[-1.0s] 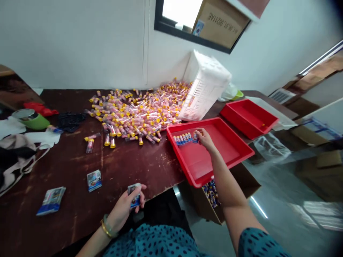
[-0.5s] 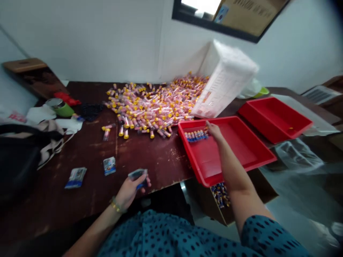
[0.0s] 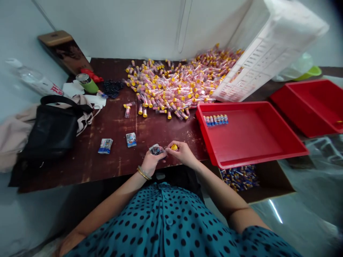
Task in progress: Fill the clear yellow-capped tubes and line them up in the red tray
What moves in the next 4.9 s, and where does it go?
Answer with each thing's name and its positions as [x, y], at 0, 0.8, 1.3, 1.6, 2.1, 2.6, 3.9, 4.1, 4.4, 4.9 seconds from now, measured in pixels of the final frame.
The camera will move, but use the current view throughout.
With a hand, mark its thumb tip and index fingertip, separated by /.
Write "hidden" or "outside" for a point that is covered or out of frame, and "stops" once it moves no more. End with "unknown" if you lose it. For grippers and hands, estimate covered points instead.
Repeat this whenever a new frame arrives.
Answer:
stack of blue label sleeves: [156, 150] [154, 155] [161, 157] [162, 157] [166, 153] [158, 154] [138, 150] [136, 151] [147, 151] [149, 153]
clear yellow-capped tube: [174, 148] [178, 142] [173, 149] [171, 156] [171, 156] hidden [227, 118] stops
clear yellow-capped tube: hidden hidden hidden hidden hidden hidden [150, 121] [151, 130] [160, 145] [162, 147]
clear yellow-capped tube: hidden hidden hidden hidden hidden hidden hidden [160, 132] [171, 144] [171, 145]
left hand: [169, 153]/[164, 150] [165, 160]/[160, 158] [171, 160]/[169, 160] [172, 155]/[173, 158] [175, 153]/[175, 155] [166, 150]/[167, 152] [144, 148]/[145, 146] [143, 148]/[145, 148] [154, 150]/[154, 150] [160, 154]/[158, 155]
right hand: [166, 150]/[167, 152] [179, 140]/[175, 134] [175, 144]/[177, 142] [173, 153]/[174, 150] [175, 153]/[176, 151] unknown

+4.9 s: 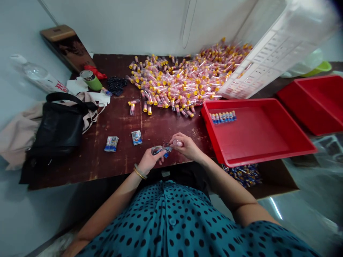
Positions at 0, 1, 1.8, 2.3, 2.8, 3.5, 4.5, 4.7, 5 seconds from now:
stack of blue label sleeves: [157, 151] [162, 153] [167, 152] [167, 152] [166, 144] [156, 152] [155, 151] [157, 152] [162, 154]
clear yellow-capped tube: [170, 145] [173, 149] [201, 134] [240, 112] [237, 115] stops
clear yellow-capped tube: [179, 143] [184, 143] [220, 131] [247, 106] [211, 127] [181, 136] [186, 134] [181, 139] [177, 144]
left hand: [168, 152]/[166, 153] [172, 155]/[171, 156] [175, 148]/[176, 150] [175, 149]/[175, 152] [178, 143]/[175, 144] [169, 157]/[164, 156] [169, 155]/[163, 155] [169, 156]/[164, 155] [173, 158]/[170, 158]
right hand: [170, 146]/[169, 146] [177, 145]/[177, 143] [212, 129]/[210, 125] [242, 106]/[242, 107] [213, 126]/[211, 122] [186, 135]/[183, 130] [189, 133]/[187, 131] [187, 136]/[186, 132] [181, 139]/[183, 137]

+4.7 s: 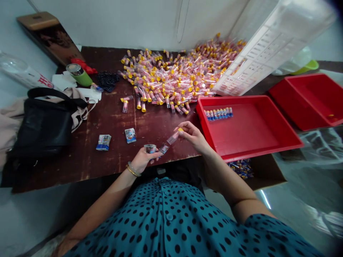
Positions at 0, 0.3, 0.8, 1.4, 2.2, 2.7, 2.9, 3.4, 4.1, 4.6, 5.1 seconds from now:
stack of blue label sleeves: [151, 149] [156, 151] [156, 151] [163, 151] [159, 149] [159, 148] [157, 147] [149, 145] [156, 147] stops
clear yellow-capped tube: [175, 136] [171, 141] [172, 143] [171, 152] [240, 115] [236, 111] stops
clear yellow-capped tube: hidden hidden hidden hidden hidden hidden hidden [157, 142] [164, 149] [169, 151] [173, 143]
clear yellow-capped tube: hidden hidden hidden hidden hidden hidden hidden [188, 114] [196, 122] hidden hidden
left hand: [163, 154]/[158, 152] [167, 155]/[164, 155] [167, 155]/[164, 155] [172, 150]/[172, 154] [168, 145]/[167, 145] [167, 143]/[167, 147] [165, 143]/[165, 145] [158, 142]/[157, 142] [166, 147]/[165, 148] [167, 154]/[165, 151] [160, 144]/[163, 144]
right hand: [181, 133]/[180, 129] [175, 136]/[177, 134] [178, 136]/[180, 134] [173, 152]/[175, 147] [242, 105]/[243, 105] [196, 100]/[196, 100] [174, 114]/[176, 110] [160, 145]/[160, 143] [194, 131]/[190, 126] [162, 147]/[165, 147] [176, 138]/[173, 138]

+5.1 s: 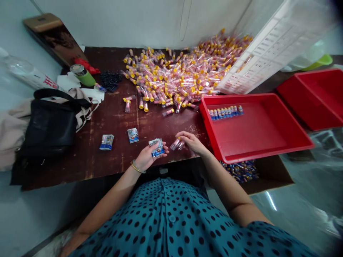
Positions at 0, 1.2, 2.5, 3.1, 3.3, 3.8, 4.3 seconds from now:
stack of blue label sleeves: [156, 148] [151, 147] [155, 152] [158, 152] [157, 151] [161, 150] [166, 147]
clear yellow-capped tube: [175, 143] [178, 140] [172, 145] [168, 153] [167, 151] [172, 155] [180, 149]
clear yellow-capped tube: [181, 145] [188, 139] [182, 141] [179, 149] [185, 152] [181, 158] [181, 160]
clear yellow-capped tube: hidden [193, 148] [190, 149] [193, 157] [194, 160] hidden hidden
left hand: [162, 145]/[165, 144] [164, 151]/[158, 151] [168, 157]/[162, 155] [168, 154]/[167, 150] [167, 151]/[166, 149] [172, 151]/[171, 149] [176, 148]/[173, 145]
right hand: [179, 138]/[176, 138] [183, 132]/[180, 130] [181, 134]/[178, 132] [173, 147]/[170, 143] [182, 140]/[180, 140] [173, 154]/[172, 148] [175, 153]/[174, 143]

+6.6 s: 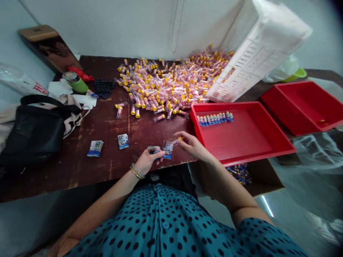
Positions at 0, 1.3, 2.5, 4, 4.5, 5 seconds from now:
red tray with a row of tubes: [241, 133] [241, 133] [241, 133] [232, 132] [221, 143] [221, 145]
stack of blue label sleeves: [154, 151] [155, 154] [158, 156] [210, 141] [196, 163] [183, 166]
clear yellow-capped tube: [176, 141] [176, 143] [173, 153] [245, 123] [232, 125] [220, 121]
clear yellow-capped tube: hidden [193, 151] [193, 160] hidden hidden hidden
left hand: [166, 153]/[162, 155] [165, 156]/[160, 159] [170, 162]/[166, 160] [208, 139]/[210, 143] [194, 158]/[196, 163] [182, 163]/[191, 162]
right hand: [178, 140]/[176, 138] [180, 138]/[178, 138] [176, 147]/[177, 142] [248, 116]/[245, 119] [231, 119]/[232, 119] [216, 114]/[214, 113]

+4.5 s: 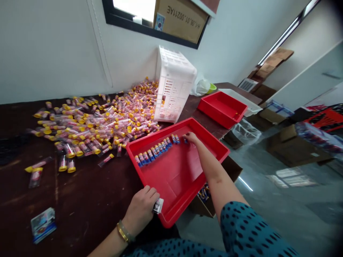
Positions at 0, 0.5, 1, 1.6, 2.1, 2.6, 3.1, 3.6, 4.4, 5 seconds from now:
red tray with a row of tubes: [176, 168] [175, 172] [174, 172] [174, 172] [174, 172] [171, 177] stops
stack of blue label sleeves: [158, 206] [141, 223] [123, 231] [117, 235] [116, 236] [100, 220] [70, 236] [83, 231] [84, 233] [98, 236]
clear yellow-capped tube: [186, 140] [175, 141] [175, 143] [177, 142] [177, 145] stops
clear yellow-capped tube: hidden hidden hidden hidden [175, 159] [131, 180] [102, 202] [101, 216] [108, 211] [112, 225]
left hand: [154, 200]/[159, 204] [139, 218]/[150, 211] [126, 225]/[134, 216] [121, 229]/[129, 218] [120, 232]/[127, 221] [111, 211]/[117, 208] [81, 229]/[92, 218] [100, 226]/[103, 219] [105, 234]/[100, 233] [107, 227]/[117, 224]
right hand: [183, 136]/[184, 135] [169, 135]/[168, 135] [167, 138]/[165, 137] [176, 139]/[174, 137] [172, 154]/[173, 155] [122, 155]/[119, 164] [106, 200]/[104, 200] [97, 221]/[103, 220] [109, 202]/[110, 194] [113, 219]/[116, 210]

